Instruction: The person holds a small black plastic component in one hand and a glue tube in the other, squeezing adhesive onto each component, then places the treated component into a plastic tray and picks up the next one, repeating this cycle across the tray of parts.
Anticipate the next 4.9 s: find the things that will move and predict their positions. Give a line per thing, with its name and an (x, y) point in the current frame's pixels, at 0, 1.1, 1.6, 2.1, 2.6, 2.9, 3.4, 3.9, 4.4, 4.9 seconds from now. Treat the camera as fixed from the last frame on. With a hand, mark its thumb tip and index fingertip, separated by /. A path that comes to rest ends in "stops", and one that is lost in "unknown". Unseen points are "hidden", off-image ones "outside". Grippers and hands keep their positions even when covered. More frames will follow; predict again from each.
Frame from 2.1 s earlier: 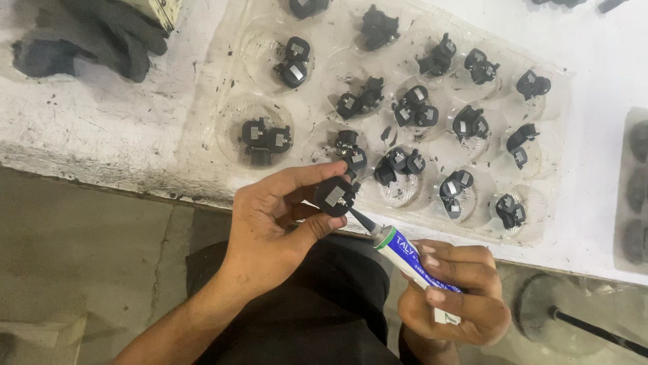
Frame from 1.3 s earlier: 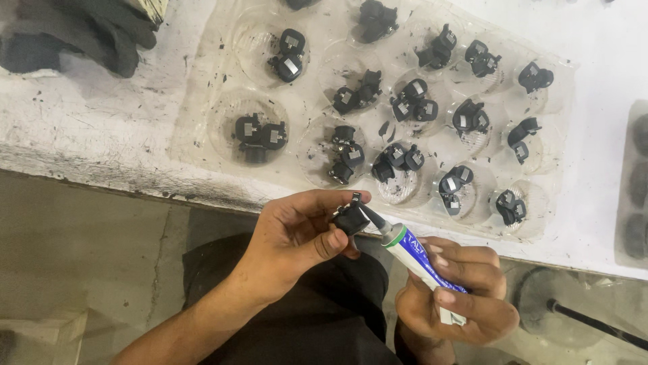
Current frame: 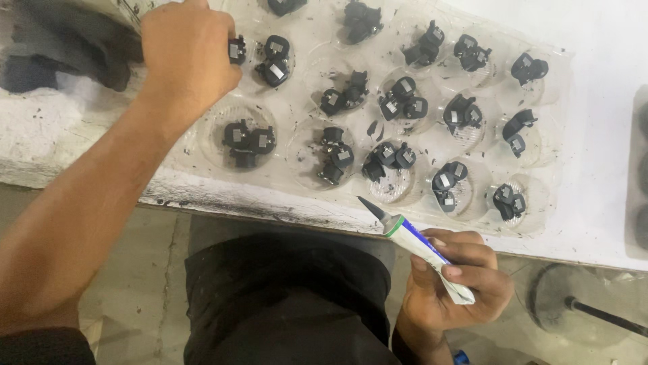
white and blue glue tube: (420, 246) (466, 249) (370, 180) (416, 132) (412, 150) (417, 153) (418, 153) (414, 150) (415, 163) (410, 166)
small black plastic component: (273, 71) (261, 68) (284, 130) (330, 74) (342, 97) (342, 101) (339, 102) (343, 115) (348, 135) (342, 139)
left hand: (227, 68)/(223, 48) (254, 85)/(259, 64) (295, 149)/(284, 109) (329, 96)/(333, 46) (341, 121)/(345, 76) (342, 127)/(348, 81) (339, 127)/(343, 75) (346, 135)/(346, 89) (339, 149)/(351, 118) (328, 145)/(352, 121)
right hand: (419, 252)/(460, 266) (473, 259)/(504, 267) (371, 186)/(400, 187) (413, 138)/(450, 149) (406, 147)/(446, 167) (412, 149)/(450, 170) (412, 148)/(451, 172) (412, 151)/(452, 170) (407, 160)/(448, 184) (403, 164)/(444, 184)

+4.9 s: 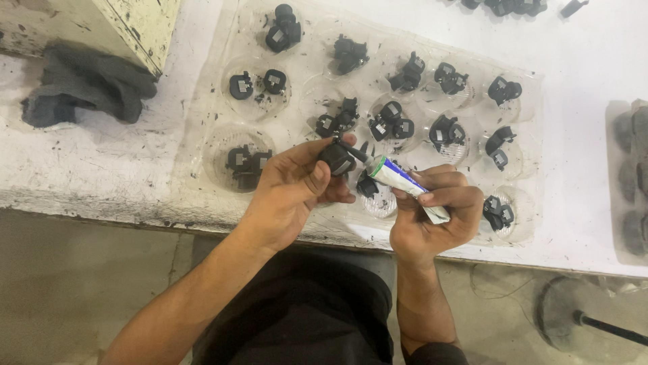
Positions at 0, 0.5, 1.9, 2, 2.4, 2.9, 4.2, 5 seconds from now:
white and blue glue tube: (400, 180) (431, 178) (423, 173) (417, 166) (405, 161) (403, 167) (403, 172) (407, 169)
small black plastic component: (336, 158) (272, 74) (265, 107) stops
small black plastic component: (273, 81) hidden (284, 60) (289, 64) (335, 110) (328, 125) (329, 132) (335, 142)
left hand: (324, 164)/(345, 142) (273, 91)/(271, 52) (286, 61)/(288, 44) (297, 73)/(300, 55) (339, 131)/(334, 85) (328, 143)/(331, 96) (329, 151)/(333, 107) (342, 162)/(336, 118)
right hand: (393, 179)/(431, 196) (427, 183)/(459, 197) (430, 181)/(448, 183) (425, 170)/(442, 169) (402, 165)/(437, 175) (397, 169)/(431, 179) (397, 170)/(431, 190) (399, 171)/(433, 188)

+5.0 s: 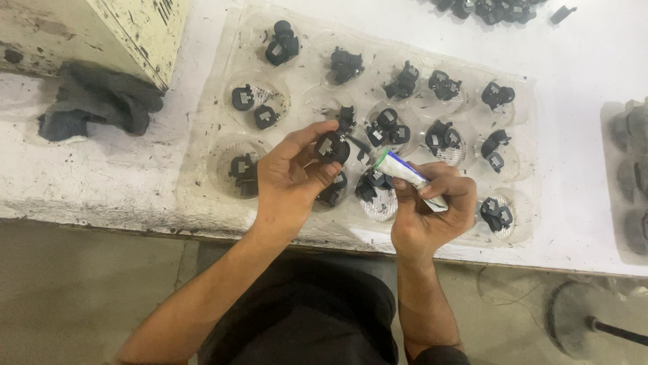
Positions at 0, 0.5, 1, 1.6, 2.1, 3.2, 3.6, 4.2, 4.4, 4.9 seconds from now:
white and blue glue tube: (403, 172) (407, 188) (403, 187) (401, 190) (432, 184) (435, 179) (428, 154) (407, 163) (402, 168) (398, 178)
small black plastic component: (332, 148) (342, 166) (341, 169) (327, 170) (273, 81) hidden hidden (272, 93) stops
small black plastic component: (325, 133) (325, 133) (325, 133) (325, 133) (325, 133) (311, 100) (306, 88) (327, 126) (327, 127) (331, 137)
left hand: (339, 167)/(333, 125) (344, 185)/(343, 146) (333, 184)/(342, 152) (307, 180)/(342, 158) (280, 93)/(261, 72) (317, 117)/(315, 105) (312, 103)/(322, 83) (329, 145)/(328, 106) (330, 146)/(329, 103) (331, 156)/(334, 114)
right hand: (395, 174)/(428, 190) (402, 187)/(440, 206) (397, 187)/(433, 207) (393, 188)/(428, 207) (423, 189)/(457, 206) (430, 183)/(458, 201) (428, 158)/(443, 164) (398, 167)/(432, 180) (395, 170)/(426, 185) (398, 174)/(419, 194)

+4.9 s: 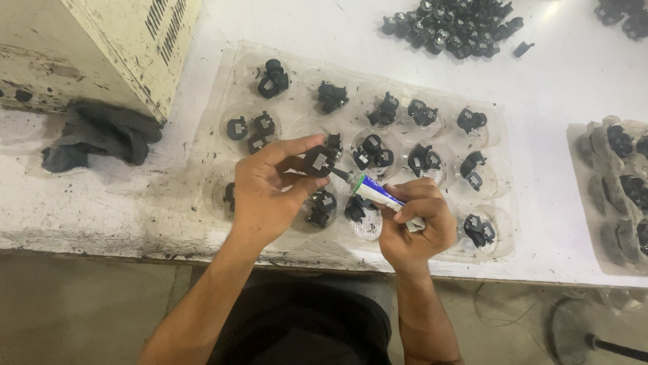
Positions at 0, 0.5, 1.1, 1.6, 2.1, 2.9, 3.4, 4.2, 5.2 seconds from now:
white and blue glue tube: (383, 198) (384, 196) (379, 194) (388, 198) (385, 199) (423, 199) (427, 202) (445, 205) (376, 231)
small black plastic component: (319, 161) (320, 159) (320, 159) (334, 177) (327, 180) (308, 118) hidden hidden (305, 131)
small black plastic component: (329, 153) (329, 153) (329, 153) (329, 153) (329, 153) (329, 153) (329, 153) (322, 152) (301, 196)
left hand: (320, 179)/(321, 141) (324, 178)/(323, 140) (328, 178)/(321, 142) (330, 189)/(332, 162) (318, 188)/(330, 167) (308, 131)/(308, 103) (302, 133)/(316, 129) (317, 165)/(321, 147) (302, 211)/(299, 172)
right hand: (383, 194)/(403, 212) (379, 191)/(407, 213) (377, 194)/(402, 209) (382, 195)/(411, 217) (380, 196)/(408, 219) (413, 203)/(444, 224) (416, 207)/(448, 224) (443, 210)/(464, 229) (369, 232)/(395, 250)

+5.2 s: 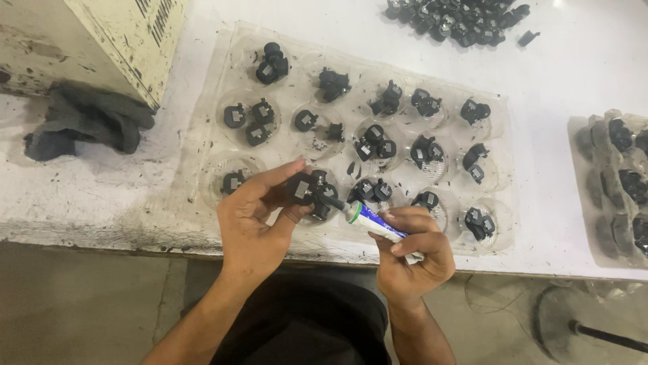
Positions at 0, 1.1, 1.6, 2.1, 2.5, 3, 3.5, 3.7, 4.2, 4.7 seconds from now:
white and blue glue tube: (379, 225) (389, 203) (388, 204) (402, 209) (395, 208) (391, 210) (416, 199) (426, 200) (431, 206) (427, 212)
small black plastic component: (303, 189) (322, 161) (324, 161) (337, 178) (337, 184) (333, 187) (309, 122) (318, 126) (318, 149) (318, 149)
small black plastic component: (335, 132) (335, 132) (335, 132) (335, 132) (335, 132) (335, 132) (335, 132) (335, 132) (335, 132) (337, 148)
left hand: (303, 204)/(301, 164) (325, 178)/(327, 137) (327, 180)/(327, 137) (337, 196)/(334, 161) (333, 200)/(335, 168) (326, 196)/(340, 171) (309, 137)/(306, 108) (310, 136)/(322, 118) (300, 149)/(326, 139) (343, 135)/(356, 119)
right hand: (372, 226)/(399, 244) (384, 199)/(408, 225) (380, 201)/(408, 228) (393, 206)/(423, 231) (389, 204)/(417, 233) (387, 205)/(412, 235) (408, 201)/(438, 222) (416, 203)/(447, 225) (421, 209)/(450, 230) (417, 216)/(444, 238)

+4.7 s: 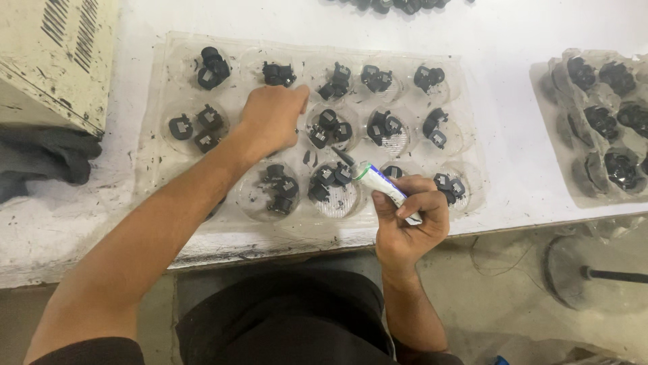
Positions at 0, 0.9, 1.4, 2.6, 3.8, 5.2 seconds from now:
white and blue glue tube: (384, 187) (364, 212) (358, 214) (365, 197) (351, 202) (379, 185)
small black plastic component: (285, 139) (282, 181) (282, 180) (296, 176) (286, 182) (279, 121)
left hand: (296, 126)/(306, 107) (292, 194)/(282, 157) (291, 196)/(284, 156) (298, 193)/(296, 157) (276, 190)/(297, 171) (181, 216)/(204, 184)
right hand: (375, 192)/(404, 209) (359, 206)/(389, 228) (361, 206)/(382, 237) (356, 193)/(387, 217) (349, 197)/(374, 226) (372, 189)/(400, 204)

